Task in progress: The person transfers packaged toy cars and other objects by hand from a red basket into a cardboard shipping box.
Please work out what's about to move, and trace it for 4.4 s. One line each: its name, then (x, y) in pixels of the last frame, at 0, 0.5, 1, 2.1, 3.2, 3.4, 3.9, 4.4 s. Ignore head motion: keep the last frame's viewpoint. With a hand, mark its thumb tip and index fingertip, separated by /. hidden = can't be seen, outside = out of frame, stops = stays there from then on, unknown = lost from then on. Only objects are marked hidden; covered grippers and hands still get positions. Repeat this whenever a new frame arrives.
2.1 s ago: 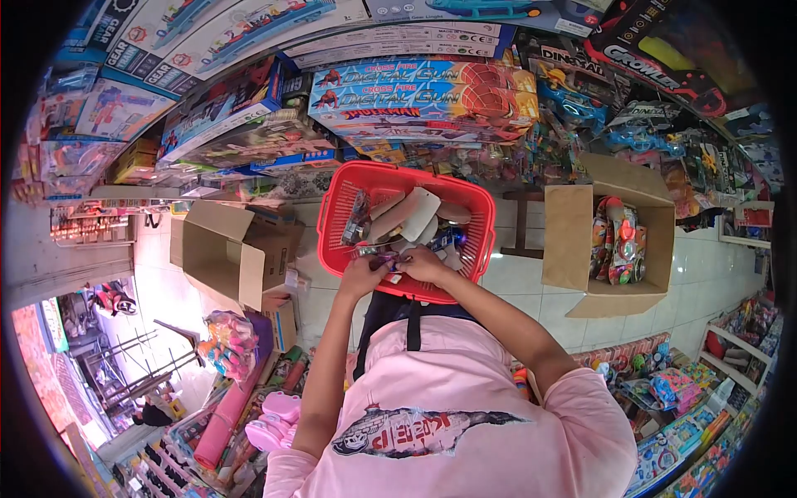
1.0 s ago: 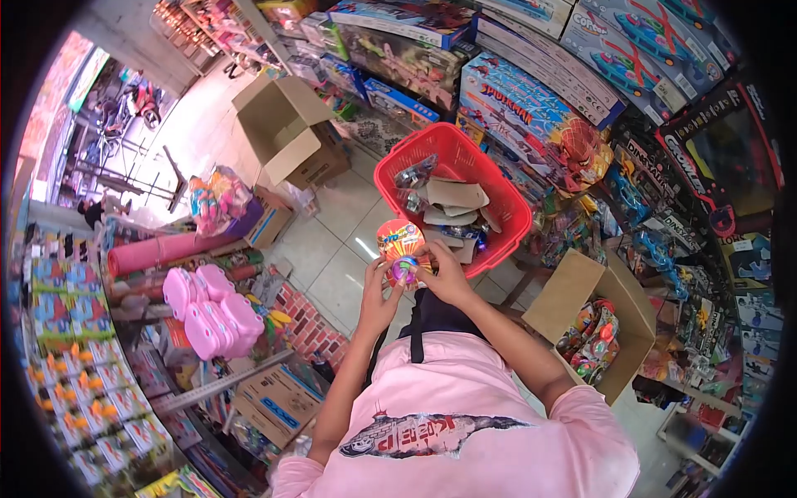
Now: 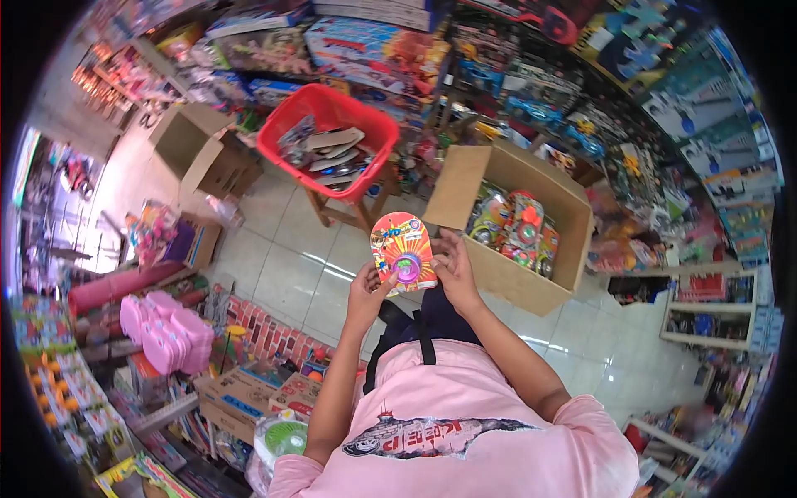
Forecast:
red sunburst pack with purple yo-yo: (403, 251) (503, 229) (532, 216) stops
left hand: (396, 276)/(386, 260) (498, 242)/(488, 224) (526, 220)/(517, 207) (492, 188)/(488, 174) (381, 296)/(383, 303) (355, 303)/(355, 308) (308, 346)/(314, 348) (296, 294)/(299, 301)
right hand: (433, 262)/(442, 233) (515, 249)/(524, 232) (540, 228)/(546, 223) (599, 242)/(603, 236) (479, 312)/(480, 308) (465, 318)/(465, 314) (422, 292)/(425, 292) (396, 265)/(406, 269)

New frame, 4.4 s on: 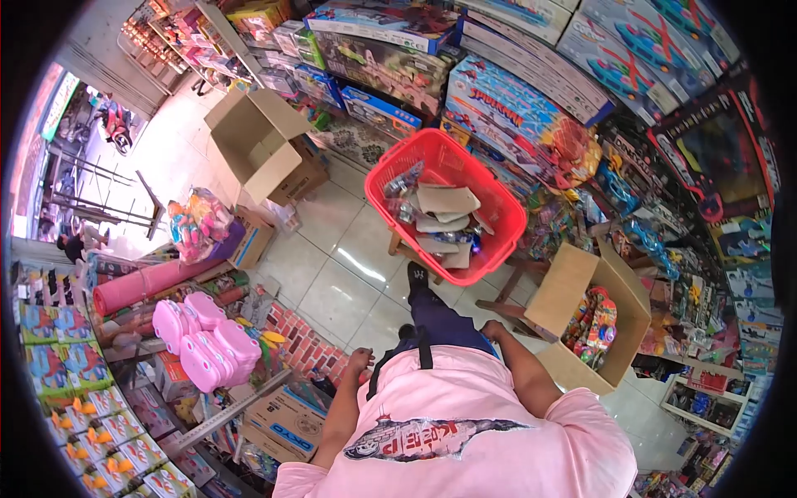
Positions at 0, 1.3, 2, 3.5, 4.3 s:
light blue pack with green yo-yo: (402, 184) (404, 184) (393, 201) (374, 288) (443, 367)
red sunburst pack with blue yo-yo: hidden hidden hidden (432, 252) (474, 399)
left hand: (371, 345)/(372, 350) (402, 197)/(404, 192) (381, 210)/(376, 210) (362, 292)/(359, 284) (459, 384)/(450, 367)
right hand: (475, 333)/(482, 336) (436, 218)/(440, 204) (416, 192)/(418, 190) (454, 225)/(446, 222) (477, 350)/(471, 346)

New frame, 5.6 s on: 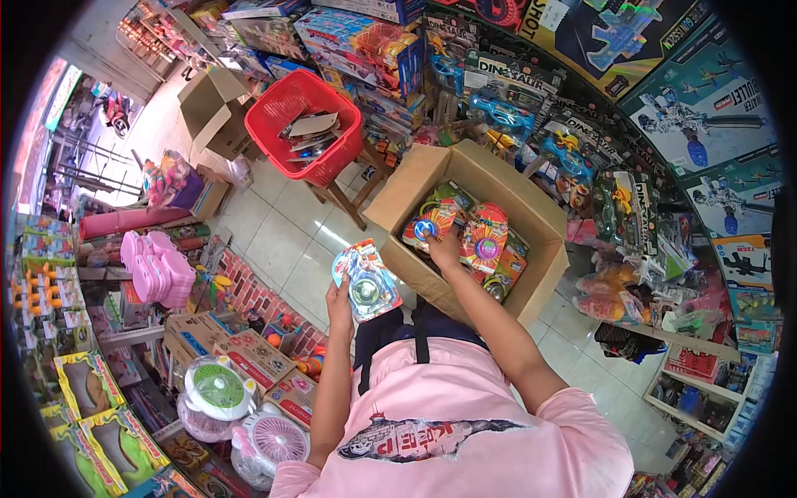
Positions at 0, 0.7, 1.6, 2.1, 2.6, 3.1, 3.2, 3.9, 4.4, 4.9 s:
light blue pack with green yo-yo: (366, 281) (373, 288) (403, 263) (443, 239) (446, 222) (455, 202) (457, 203) (459, 200) (459, 200) hidden
left hand: (345, 276)/(350, 269) (352, 285)/(357, 278) (388, 251)/(385, 246) (433, 240)/(425, 230) (437, 220)/(429, 208) (450, 212)/(440, 190) (445, 216)/(440, 198) (349, 312)/(348, 308) (325, 354)/(325, 359) (274, 296)/(279, 298)
right hand: (424, 233)/(448, 227) (428, 246)/(435, 246) (425, 261)/(425, 255) (457, 245)/(465, 238) (453, 231)/(470, 221) (451, 218)/(463, 212) (452, 220)/(462, 212) (383, 298)/(386, 289) (436, 293)/(444, 293) (364, 248)/(377, 247)

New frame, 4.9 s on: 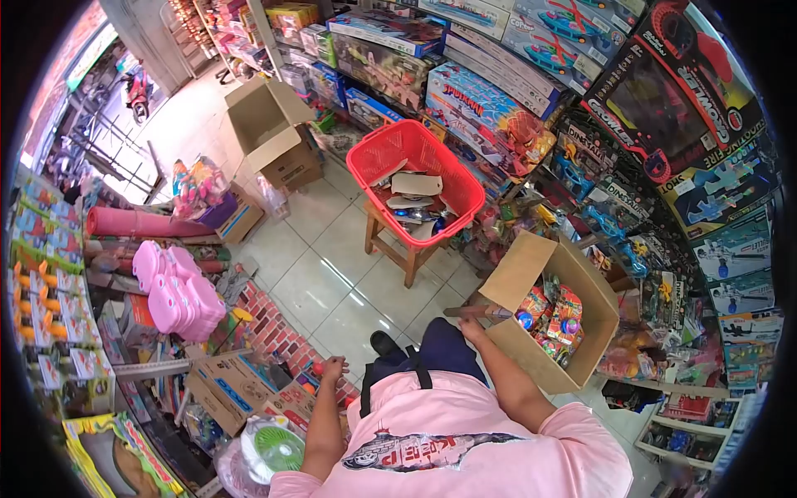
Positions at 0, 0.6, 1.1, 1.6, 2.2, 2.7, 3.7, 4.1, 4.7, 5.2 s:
light blue pack with gold yo-yo: hidden hidden (412, 181) (420, 185) (373, 172) (351, 209) (386, 273) (469, 294) (553, 336) (569, 307)
light blue pack with gold yo-yo: hidden (389, 172) (389, 172) (389, 172) (389, 172) (389, 175) (463, 279) (516, 313) (575, 368) (585, 330)
left hand: (342, 354)/(343, 356) (349, 309)/(350, 312) (397, 177)/(398, 164) (403, 192)/(404, 188) (370, 180)/(356, 185) (352, 221)/(340, 229) (381, 287)/(378, 271) (465, 309)/(459, 291) (552, 347)/(543, 327) (566, 317)/(559, 299)
right hand: (456, 318)/(462, 316) (469, 197)/(469, 193) (429, 194)/(428, 174) (431, 191)/(430, 185) (400, 173)/(405, 163) (392, 187)/(383, 174) (489, 275)/(475, 267) (530, 316)/(525, 306) (591, 364)/(585, 363) (595, 332)/(590, 332)

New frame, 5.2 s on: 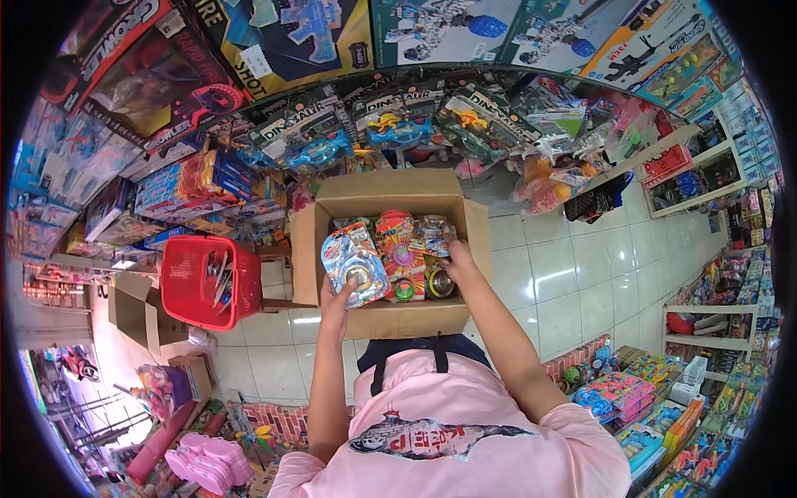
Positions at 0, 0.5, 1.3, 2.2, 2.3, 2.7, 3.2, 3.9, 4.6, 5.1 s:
red sunburst pack with blue-green yo-yo: hidden hidden hidden hidden hidden hidden hidden hidden (221, 297) (202, 288)
left hand: (354, 281)/(342, 265) (344, 264)/(337, 254) (350, 281)/(335, 267) (414, 404)/(408, 407) (430, 409)/(428, 414) (369, 421)/(374, 419) (378, 430)/(383, 427) (219, 362)/(220, 361) (216, 307)/(212, 301) (195, 292)/(195, 290)
right hand: (442, 230)/(441, 234) (437, 250)/(438, 252) (359, 283)/(378, 274) (424, 334)/(427, 329) (437, 323)/(443, 317) (452, 320)/(460, 322) (348, 340)/(353, 337) (206, 279)/(211, 280) (223, 291)/(222, 285) (202, 273)/(203, 271)

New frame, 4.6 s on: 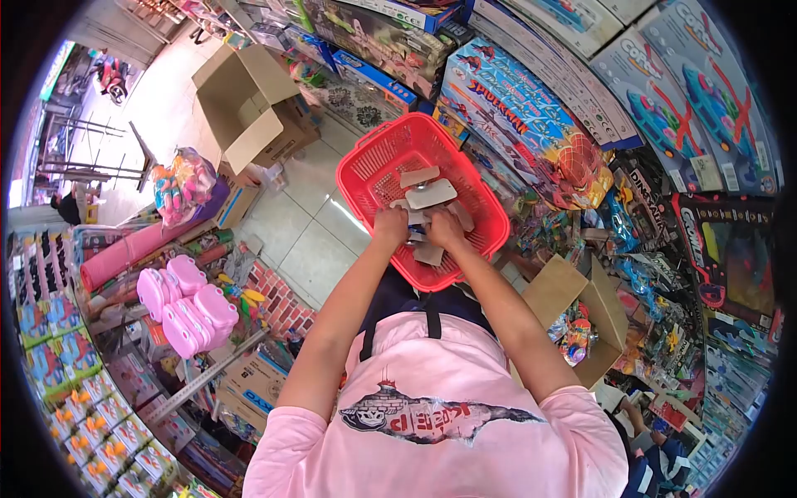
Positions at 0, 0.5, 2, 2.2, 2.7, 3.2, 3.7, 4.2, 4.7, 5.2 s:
red sunburst pack with blue-green yo-yo: (417, 227) (419, 208) (359, 264) (352, 288) (339, 342) (363, 399) (416, 406) (502, 397) (537, 392) (563, 384)
dark blue pack with silver yo-yo: (431, 194) (431, 194) (424, 224) (415, 242) (381, 300) (404, 363) (456, 384) (539, 379) (563, 372) (554, 371)
left hand: (404, 231)/(401, 218) (403, 201)/(401, 195) (352, 279)/(346, 272) (344, 307)/(339, 298) (345, 359)/(336, 347) (370, 413)/(357, 397) (420, 420)/(408, 401) (500, 411)/(494, 391) (537, 403)/(530, 387) (562, 396)/(555, 379)
right hand: (426, 224)/(426, 214) (437, 198)/(435, 193) (440, 216)/(427, 219) (433, 232)/(417, 232) (383, 320)/(377, 305) (401, 393)/(398, 372) (461, 412)/(461, 396) (549, 408)/(554, 387) (573, 386)/(582, 371) (565, 378)/(571, 362)

